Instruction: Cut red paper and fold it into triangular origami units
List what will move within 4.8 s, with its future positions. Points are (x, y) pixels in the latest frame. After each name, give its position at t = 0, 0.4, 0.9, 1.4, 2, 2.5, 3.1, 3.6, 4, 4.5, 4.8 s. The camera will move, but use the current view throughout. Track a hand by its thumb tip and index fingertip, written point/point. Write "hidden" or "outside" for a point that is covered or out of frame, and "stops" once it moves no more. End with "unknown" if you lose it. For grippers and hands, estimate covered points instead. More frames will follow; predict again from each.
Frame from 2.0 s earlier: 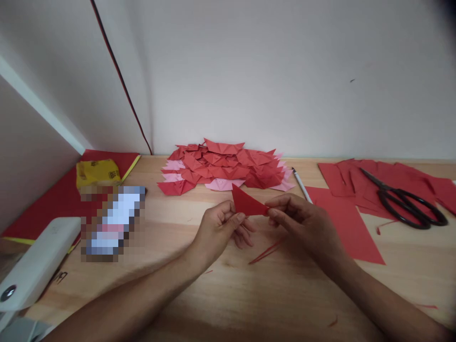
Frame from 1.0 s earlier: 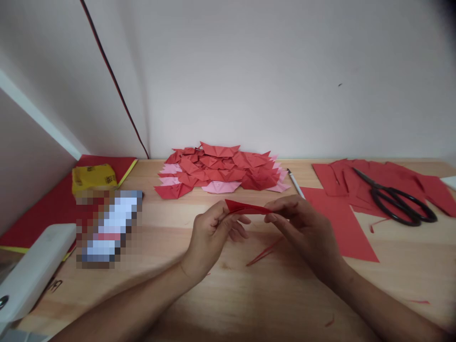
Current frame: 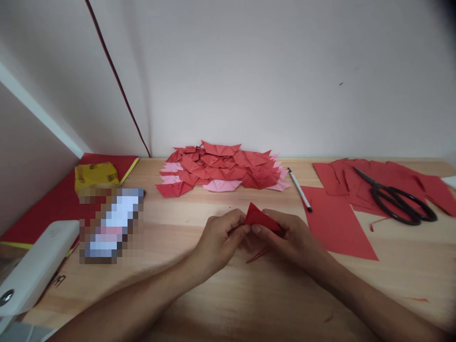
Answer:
folded red paper triangle: (259, 219) (253, 212) (247, 207) (244, 203) (257, 218) (265, 244) (243, 224) (245, 230) (251, 240) (257, 237) (260, 227)
left hand: (251, 226)/(254, 232) (253, 221)/(250, 225) (247, 215)/(246, 216) (242, 213)/(241, 214) (251, 223)/(246, 227) (249, 237)/(249, 244) (237, 213)/(241, 221) (240, 215)/(241, 223) (249, 225)/(250, 231) (250, 226)/(244, 239) (248, 225)/(242, 239)
right hand: (254, 226)/(262, 237) (257, 221)/(264, 235) (260, 218)/(258, 228) (257, 218)/(256, 227) (261, 242)/(248, 224) (253, 227)/(262, 233) (257, 219)/(265, 234) (260, 216)/(267, 239) (254, 222)/(263, 237) (257, 220)/(263, 233) (263, 211)/(270, 224)

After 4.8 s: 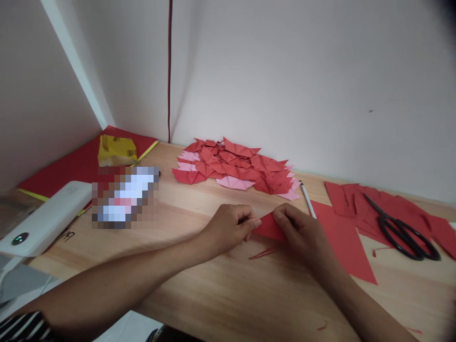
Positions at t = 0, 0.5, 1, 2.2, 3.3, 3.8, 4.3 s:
folded red paper triangle: (270, 226) (274, 224) (275, 220) (271, 228) (264, 240) (274, 228) (265, 244)
left hand: (259, 222)/(251, 233) (262, 221)/(248, 233) (254, 212)/(239, 224) (261, 218)/(249, 229) (261, 227)/(252, 239) (265, 223)/(240, 234) (264, 230)/(267, 237)
right hand: (275, 211)/(279, 226) (279, 210)/(284, 225) (280, 207)/(286, 223) (277, 215)/(277, 227) (268, 222)/(268, 234) (280, 213)/(281, 224) (265, 223)/(273, 240)

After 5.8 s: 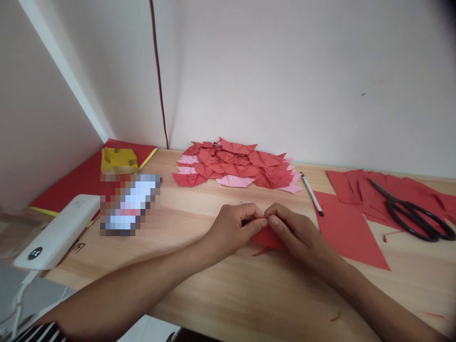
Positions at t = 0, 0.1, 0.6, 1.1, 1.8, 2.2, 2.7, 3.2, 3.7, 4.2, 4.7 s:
folded red paper triangle: (267, 237) (268, 239) (277, 222) (292, 207) (279, 219) (278, 221) (275, 227) (256, 212) (253, 212) (259, 215) (259, 212)
left hand: (267, 221)/(262, 229) (269, 224)/(264, 231) (263, 219)/(256, 232) (258, 208)/(245, 224) (267, 210)/(261, 218) (266, 210)/(259, 219) (267, 213)/(271, 220) (256, 215)/(252, 196) (254, 210)/(251, 191) (251, 217)/(258, 217) (253, 221)/(251, 226)
right hand: (270, 217)/(270, 228) (267, 217)/(272, 232) (279, 206)/(283, 219) (296, 192)/(304, 210) (285, 203)/(274, 207) (284, 211)/(270, 203) (277, 214)/(273, 220) (274, 218)/(263, 213) (267, 220)/(261, 218) stops

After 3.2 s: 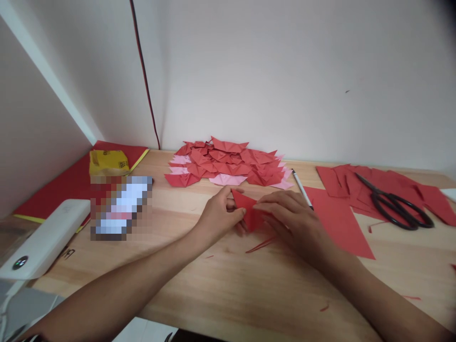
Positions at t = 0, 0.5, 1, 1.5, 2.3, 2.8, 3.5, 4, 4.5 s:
left hand: (248, 212)/(244, 194) (245, 208)/(243, 189) (242, 215)/(249, 214) (245, 218)/(243, 223) (248, 218)/(241, 225) (250, 218)/(237, 222) (248, 219)/(237, 222) (247, 219)/(237, 221) (250, 233)/(253, 230)
right hand: (265, 215)/(254, 210) (259, 217)/(253, 216) (264, 218)/(254, 214) (260, 217)/(254, 215) (260, 219)/(267, 229) stops

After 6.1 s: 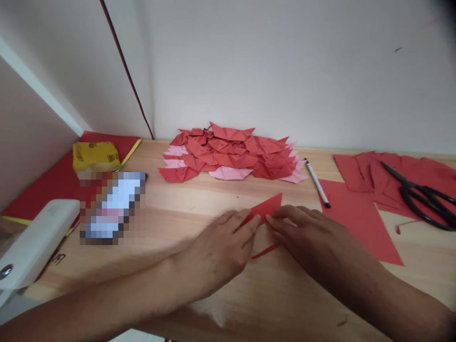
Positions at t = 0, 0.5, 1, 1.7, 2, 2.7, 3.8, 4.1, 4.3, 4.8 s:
left hand: (244, 242)/(259, 228) (254, 246)/(262, 231) (254, 247)/(263, 233) (248, 244)/(256, 234) (251, 247)/(257, 235) (250, 246)/(256, 236) stops
right hand: (284, 227)/(269, 227) (267, 220)/(282, 233) (276, 216)/(300, 234) (284, 210)/(292, 223) (266, 256)/(255, 233) (284, 245)/(275, 218) (278, 255)/(268, 225) (271, 259)/(262, 226) (272, 260)/(262, 232) (280, 256)/(270, 223)

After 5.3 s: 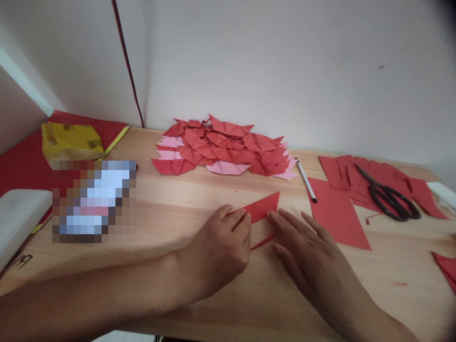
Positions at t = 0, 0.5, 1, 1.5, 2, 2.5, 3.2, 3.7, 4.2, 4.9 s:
left hand: (248, 239)/(252, 231) (246, 236)/(255, 224) (244, 229)/(245, 228) (249, 227)/(240, 215) (249, 226)/(242, 214) (245, 222)/(244, 216) (249, 222)/(248, 219) (247, 217)/(243, 222) (242, 223)/(245, 229) (244, 228)/(246, 233)
right hand: (278, 243)/(270, 218) (269, 246)/(258, 217) (278, 232)/(267, 212) (260, 222)/(263, 211) (263, 219)/(267, 220) (261, 222)/(263, 225) (261, 222)/(261, 225) (259, 223)/(258, 219) (260, 228)/(257, 232) (260, 228)/(261, 234)

